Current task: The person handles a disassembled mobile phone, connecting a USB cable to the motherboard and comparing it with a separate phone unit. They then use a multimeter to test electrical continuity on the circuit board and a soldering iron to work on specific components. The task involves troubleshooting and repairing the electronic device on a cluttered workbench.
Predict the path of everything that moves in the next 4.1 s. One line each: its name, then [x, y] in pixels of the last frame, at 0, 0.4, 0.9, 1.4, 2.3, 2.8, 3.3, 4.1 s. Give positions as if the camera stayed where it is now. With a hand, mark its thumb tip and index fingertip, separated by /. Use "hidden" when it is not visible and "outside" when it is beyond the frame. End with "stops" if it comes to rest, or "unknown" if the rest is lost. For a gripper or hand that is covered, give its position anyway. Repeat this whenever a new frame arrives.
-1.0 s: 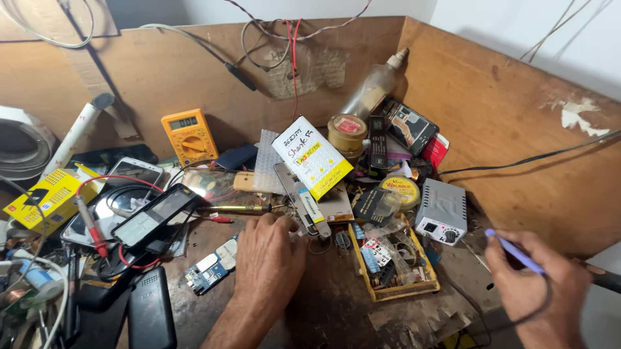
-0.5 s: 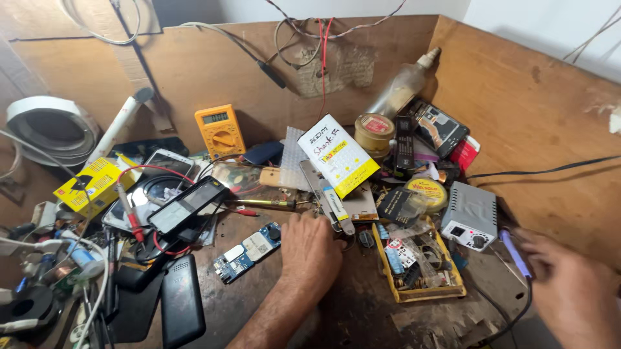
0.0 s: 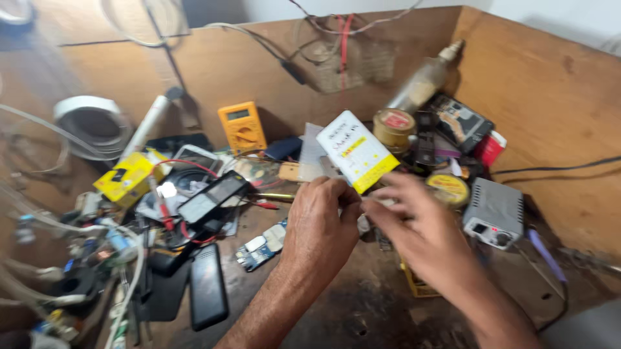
blue phone motherboard: [264, 246] [264, 246] [264, 246] [273, 228] [254, 230] [240, 209] [244, 198] [264, 205]
thin solder wire: hidden [289, 194] [309, 191] [311, 189] [282, 210] [285, 198] [291, 210] hidden
left hand: [357, 206]/[348, 206] [276, 194]/[270, 195] [289, 214]/[277, 208] [293, 242]/[276, 215] [279, 221]/[274, 211] [261, 196]/[254, 184] [259, 186]/[255, 175] [273, 201]/[276, 182]
right hand: [375, 206]/[379, 182] [321, 178]/[309, 191] [314, 184]/[299, 182] [307, 196]/[305, 176] [278, 242]/[274, 186] [304, 209]/[302, 219] [314, 185]/[316, 193] [283, 187]/[286, 192]

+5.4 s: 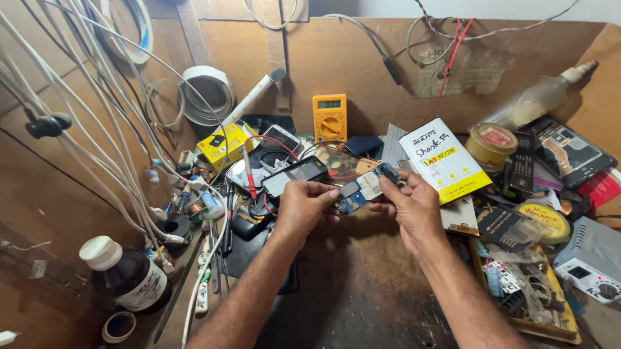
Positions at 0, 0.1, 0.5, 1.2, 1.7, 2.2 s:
blue phone motherboard: [364, 189] [357, 192] [353, 196] stops
left hand: [336, 192]/[337, 193] [332, 192]/[332, 192] [329, 194]/[325, 195] [566, 229]/outside outside outside
right hand: [384, 180]/[384, 171] [389, 179]/[397, 168] [426, 184]/[430, 177] [612, 206]/outside outside outside

